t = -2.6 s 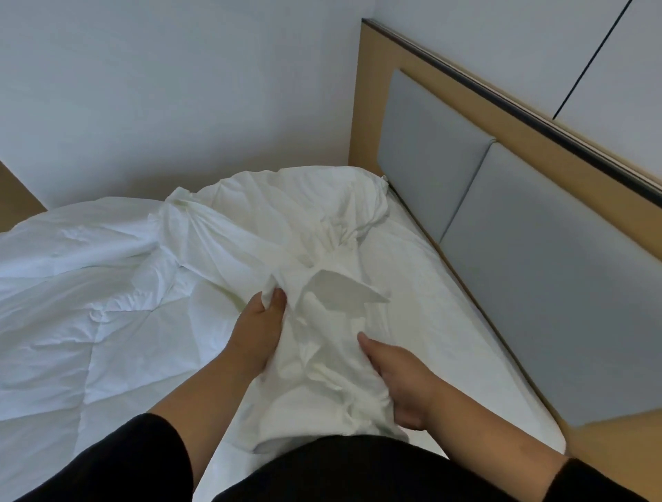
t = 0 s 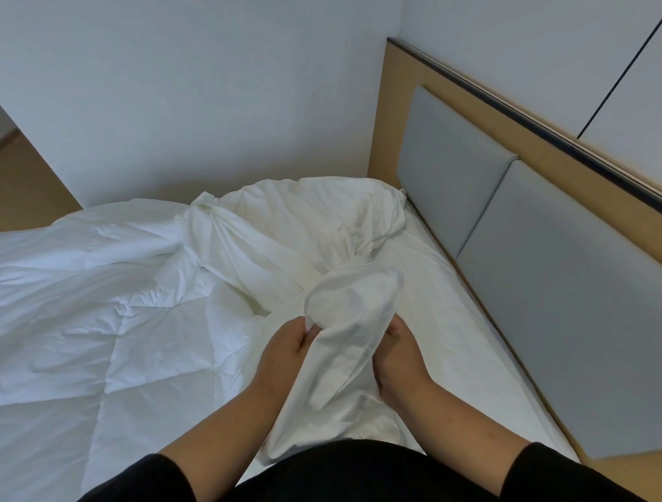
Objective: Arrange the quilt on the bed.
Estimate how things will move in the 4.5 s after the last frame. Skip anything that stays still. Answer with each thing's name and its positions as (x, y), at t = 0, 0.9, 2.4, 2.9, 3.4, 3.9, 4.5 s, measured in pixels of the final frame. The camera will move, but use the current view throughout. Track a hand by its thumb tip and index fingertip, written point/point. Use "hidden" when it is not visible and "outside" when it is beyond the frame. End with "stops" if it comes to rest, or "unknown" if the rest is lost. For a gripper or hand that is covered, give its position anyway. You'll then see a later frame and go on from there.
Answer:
white duvet cover: (321, 269) (322, 274) (319, 269) (319, 277) (306, 312) (372, 386) (433, 445)
left hand: (329, 332)/(322, 346) (333, 330)/(349, 321) (336, 314)/(343, 325) (360, 368)/(365, 360) (405, 444)/(394, 449) (424, 475)/(369, 492) outside
right hand: (360, 313)/(351, 316) (351, 349)/(353, 353) (366, 332)/(372, 342) (372, 323)/(356, 360) (405, 436)/(413, 447) outside outside

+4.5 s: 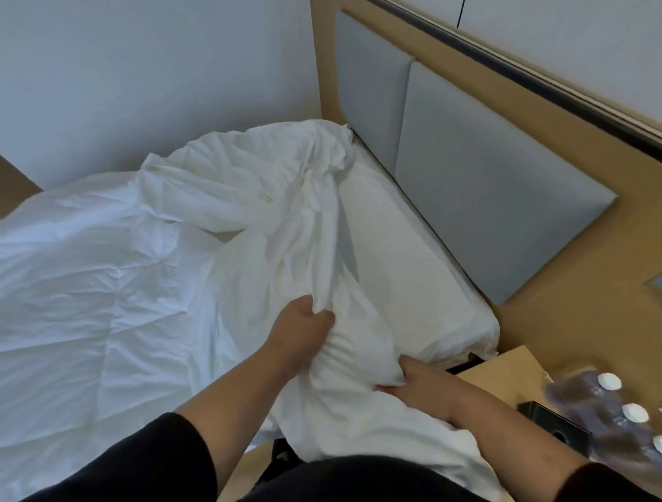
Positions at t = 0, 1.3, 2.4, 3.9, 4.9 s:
white duvet cover: (284, 254) (306, 245) (266, 232) (291, 231) (314, 243)
left hand: (329, 312)/(322, 319) (323, 290)/(315, 309) (179, 218)/(201, 222) (244, 237)/(256, 233) (304, 253)/(313, 271)
right hand: (366, 386)/(372, 363) (353, 359)/(354, 343) (273, 229)/(273, 249) (293, 256)/(303, 251) (331, 275)/(326, 270)

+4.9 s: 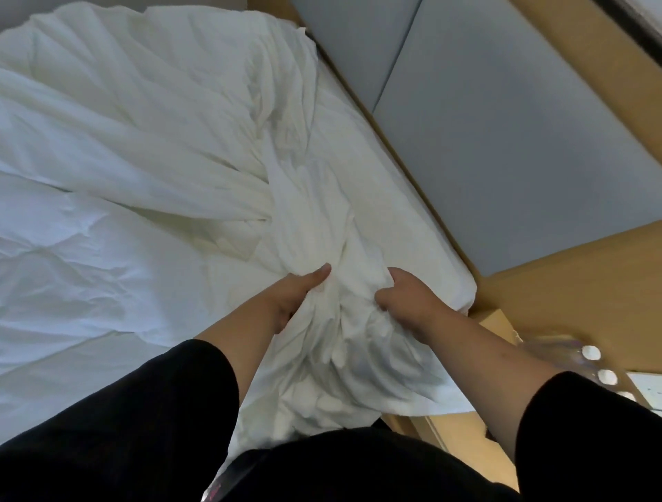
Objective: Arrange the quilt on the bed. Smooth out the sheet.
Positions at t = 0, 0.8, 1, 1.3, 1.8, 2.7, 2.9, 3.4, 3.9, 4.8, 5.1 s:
white duvet cover: (284, 207) (278, 203) (252, 234) (258, 223) (297, 149) (413, 185) (402, 202) (215, 181) stops
left hand: (335, 267)/(338, 283) outside/(3, 227) outside (92, 352)/(53, 344) (362, 221)/(305, 216) (416, 38)/(417, 33) (421, 85)/(417, 85) (367, 213)/(364, 214) (174, 488)/(181, 479) outside unknown
right hand: (382, 301)/(366, 289) (450, 125)/(474, 111) (462, 150)/(490, 145) (406, 227)/(414, 211) (408, 339)/(402, 303) (496, 273)/(511, 278) (516, 276)/(516, 274) (454, 258)/(449, 252) (308, 315)/(307, 315) outside outside

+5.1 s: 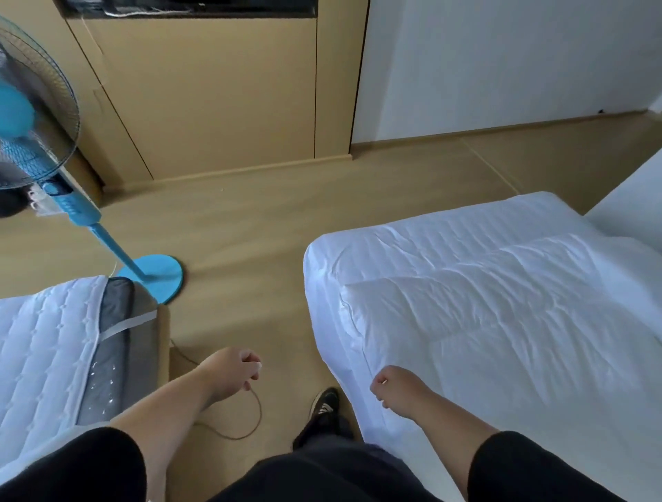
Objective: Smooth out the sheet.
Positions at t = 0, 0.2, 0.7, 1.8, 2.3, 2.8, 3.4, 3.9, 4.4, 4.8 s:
left hand: (259, 365)/(263, 369) (254, 299)/(257, 303) (239, 196)/(242, 200) (392, 53)/(391, 57) (469, 59)/(466, 62) (548, 86)/(545, 87) outside outside outside outside
right hand: (376, 386)/(386, 390) (354, 319)/(359, 318) (319, 200)/(322, 205) (426, 76)/(427, 84) (491, 79)/(489, 87) (560, 110)/(554, 120) outside outside outside outside

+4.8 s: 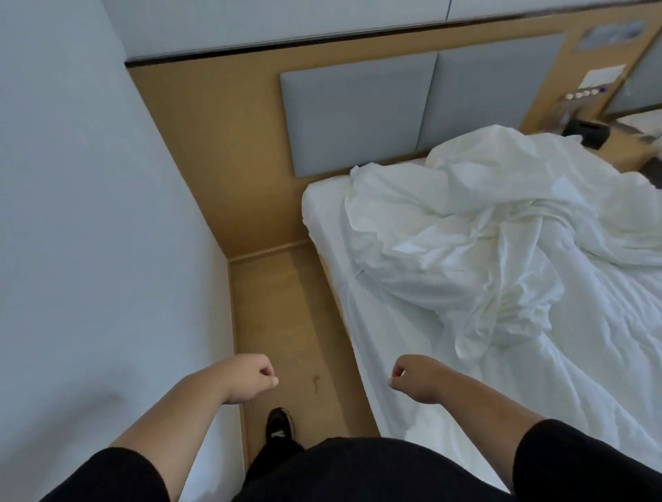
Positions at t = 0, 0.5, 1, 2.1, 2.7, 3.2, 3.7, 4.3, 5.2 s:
white duvet cover: (491, 217) (491, 217) (465, 199) (471, 170) (506, 156) (522, 174) (517, 143) (542, 174) (546, 163)
left hand: (278, 378)/(275, 381) (344, 258)/(340, 261) (414, 257)/(424, 246) (457, 225)/(459, 229) (474, 188)/(479, 175) (490, 160)/(493, 166) (499, 191)/(534, 187) (530, 238)/(530, 229) (544, 198)/(544, 189)
right hand: (391, 378)/(396, 381) (412, 317)/(417, 329) (510, 274)/(547, 294) (457, 225)/(444, 238) (492, 276)/(498, 309) (477, 288)/(473, 294) (561, 264)/(565, 265) (516, 291)/(513, 308) (493, 339)/(493, 344)

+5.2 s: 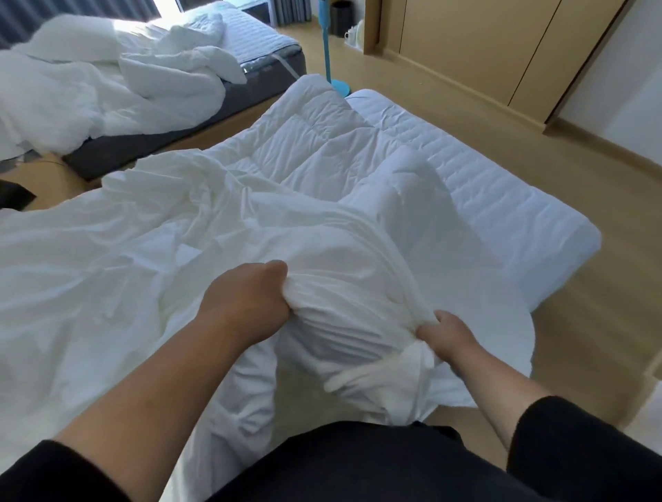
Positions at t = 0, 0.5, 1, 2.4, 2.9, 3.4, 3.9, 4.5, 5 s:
white duvet cover: (181, 279) (231, 306) (206, 273) (296, 203) (283, 211) (299, 238) (259, 276) (307, 283) (333, 264)
white padded quilt: (372, 186) (372, 186) (372, 186) (430, 137) (479, 58) (450, 141) stops
left hand: (275, 290)/(269, 290) (258, 238)/(252, 239) (209, 285)/(197, 288) (368, 241)/(360, 240) (377, 223)/(372, 227) (404, 262)/(402, 264) (395, 287)/(388, 283) (338, 216)/(338, 220) (340, 246)/(333, 247)
right hand: (420, 337)/(420, 336) (416, 365)/(412, 365) (454, 251)/(460, 251) (536, 155)/(540, 168) (505, 69)/(493, 54) (447, 233)/(445, 256) (451, 279)/(422, 285) (469, 313)/(471, 355) (528, 244)/(525, 242)

